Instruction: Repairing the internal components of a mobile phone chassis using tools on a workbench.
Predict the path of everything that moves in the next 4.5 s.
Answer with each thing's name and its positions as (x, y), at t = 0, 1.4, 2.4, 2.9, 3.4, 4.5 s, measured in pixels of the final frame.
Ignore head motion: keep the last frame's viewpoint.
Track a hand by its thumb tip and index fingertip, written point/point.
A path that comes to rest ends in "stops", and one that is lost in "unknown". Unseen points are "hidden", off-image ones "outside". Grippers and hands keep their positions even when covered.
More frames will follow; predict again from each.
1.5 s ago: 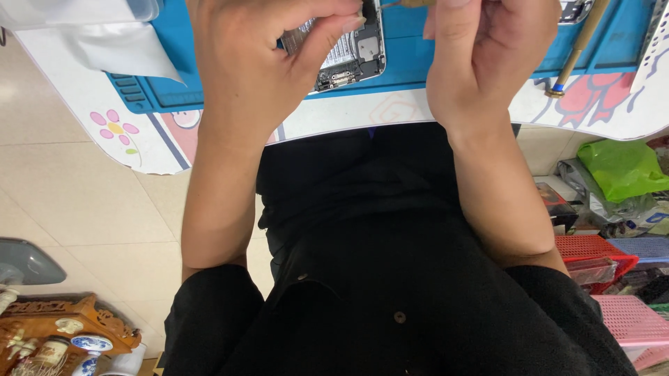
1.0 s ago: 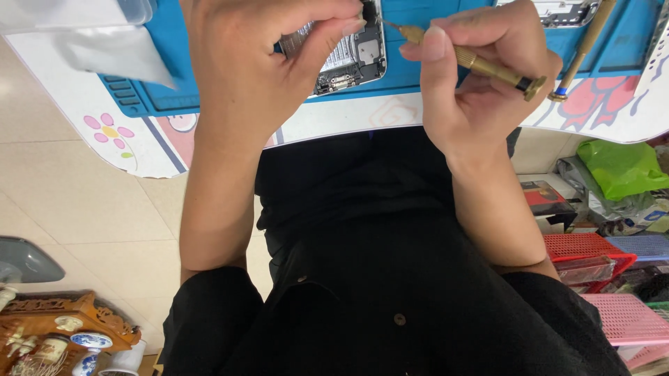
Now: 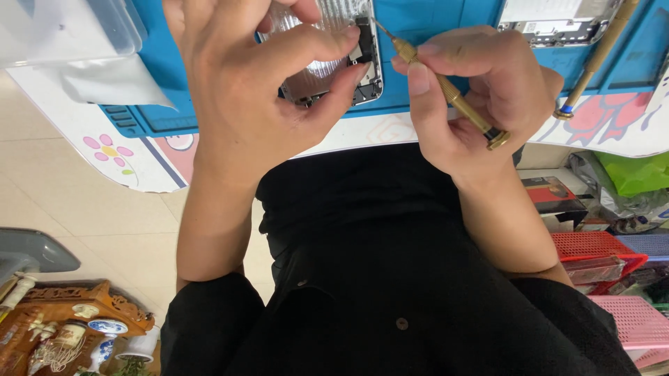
gold precision screwdriver with black band: (446, 89) (444, 121) (455, 105) (450, 98) (471, 85) (420, 80)
left hand: (335, 80)/(336, 55) (366, 110)/(335, 87) (344, 94)/(331, 106) (344, 94)/(331, 105) (327, 84)/(324, 72) (340, 65)/(341, 46)
right hand: (418, 59)/(443, 55) (413, 105)/(425, 97) (422, 96)/(421, 87) (412, 87)/(416, 84) (445, 81)/(444, 65) (382, 102)/(380, 90)

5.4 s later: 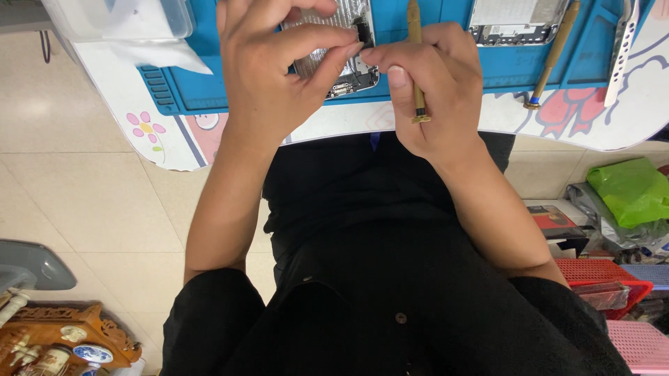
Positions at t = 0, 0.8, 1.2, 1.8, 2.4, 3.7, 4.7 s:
gold precision screwdriver with black band: (417, 57) (417, 57) (417, 55) (489, 26) outside (434, 40) (415, 24)
left hand: (353, 46)/(348, 37) (350, 43)/(344, 31) (350, 43)/(346, 32) (350, 41)/(343, 30) (349, 36)/(346, 21) (350, 43)/(347, 32) (349, 41)/(341, 32)
right hand: (389, 62)/(382, 60) (388, 63)/(380, 63) (389, 63)/(378, 57) (470, 17)/(421, 3) outside/(417, 3) (380, 32)/(396, 21) (382, 38)/outside

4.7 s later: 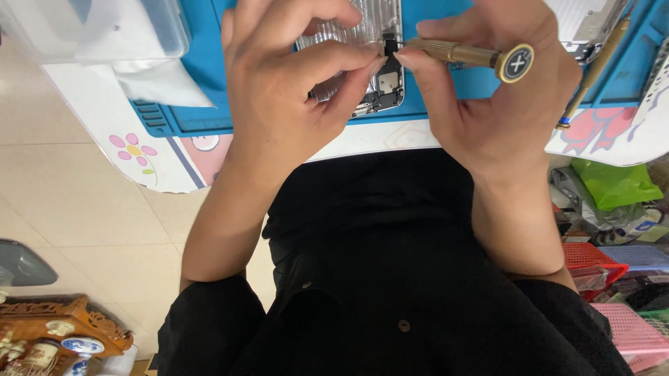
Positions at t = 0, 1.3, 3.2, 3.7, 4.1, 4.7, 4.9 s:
gold precision screwdriver with black band: (462, 54) hidden hidden hidden hidden (634, 109) (630, 108)
left hand: (374, 65)/(370, 58) (358, 70)/(348, 64) (367, 64)/(360, 60) (362, 63)/(357, 59) (366, 64)/(359, 64) (366, 62)/(378, 56) (370, 59)/(383, 53)
right hand: (417, 64)/(452, 22) (519, 58)/(519, 98) unknown

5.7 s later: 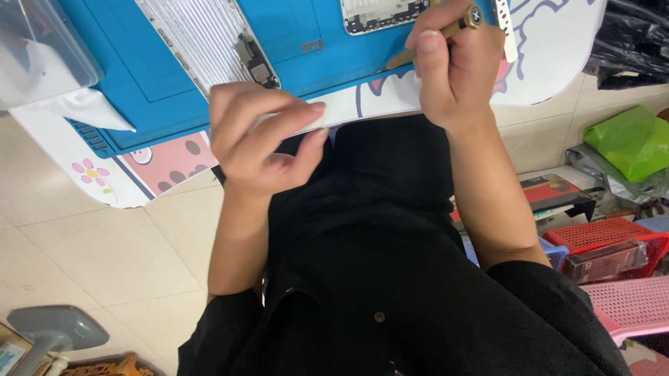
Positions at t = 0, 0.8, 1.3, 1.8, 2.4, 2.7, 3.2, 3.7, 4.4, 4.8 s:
gold precision screwdriver with black band: (431, 44) (458, 47) (460, 50) (460, 68) (455, 64) (455, 64) (456, 65) (452, 65) (453, 59) (478, 24)
left hand: (321, 122)/(314, 107) (387, 93)/(372, 83) (389, 90)/(382, 84) (385, 90)/(371, 97) (387, 93)/(368, 101) (388, 93)/(369, 101) (385, 94)/(367, 100) (386, 93)/(367, 99) (377, 127)/(342, 112) (193, 70)/(199, 59)
right hand: (430, 30)/(422, 38) (479, 37)/(453, 35) (488, 44)/(456, 41) (482, 72)/(452, 60) (466, 67)/(441, 59) (467, 67)/(441, 59) (464, 67)/(440, 58) (460, 67)/(437, 59) (471, 62)/(447, 51) (483, 27)/(480, 16)

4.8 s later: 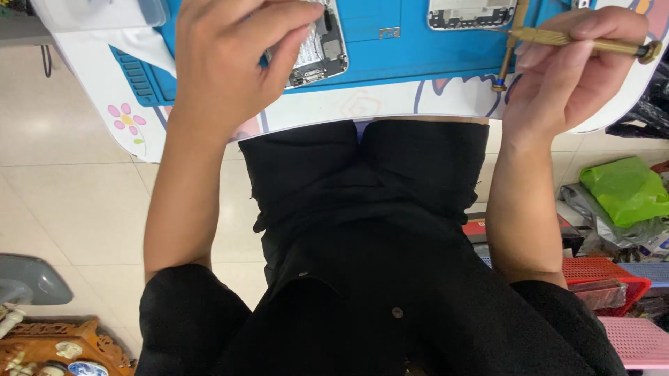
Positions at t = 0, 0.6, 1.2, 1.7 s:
gold precision screwdriver with black band: (575, 42) (396, 31) (376, 30) (378, 24)
left hand: (295, 28)/(309, 18) (306, 32)/(300, 20) (302, 34)/(299, 18) (308, 33)/(298, 22)
right hand: (582, 45)/(578, 34) (378, 41)/(397, 16) (349, 43)/(369, 20) (352, 38)/(370, 14)

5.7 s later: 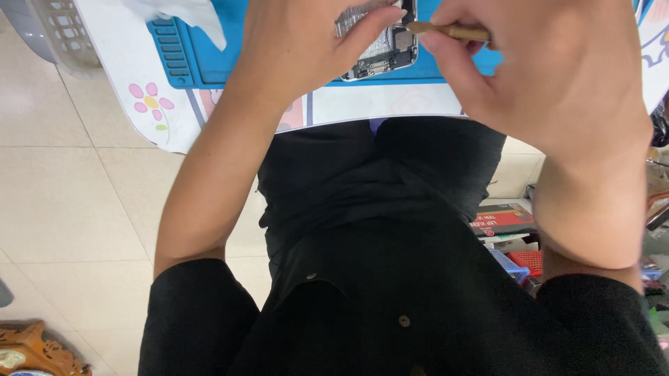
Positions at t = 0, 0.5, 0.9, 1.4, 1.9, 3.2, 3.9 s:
gold precision screwdriver with black band: (460, 32) (554, 33) (507, 39) (511, 36) (500, 44) (507, 31) (508, 29)
right hand: (461, 48)/(471, 38) (583, 18)/(553, 24) (527, 27)/(504, 29) (516, 32)/(495, 31) (499, 43)/(479, 32) (512, 33)/(489, 21) (518, 31)/(493, 19)

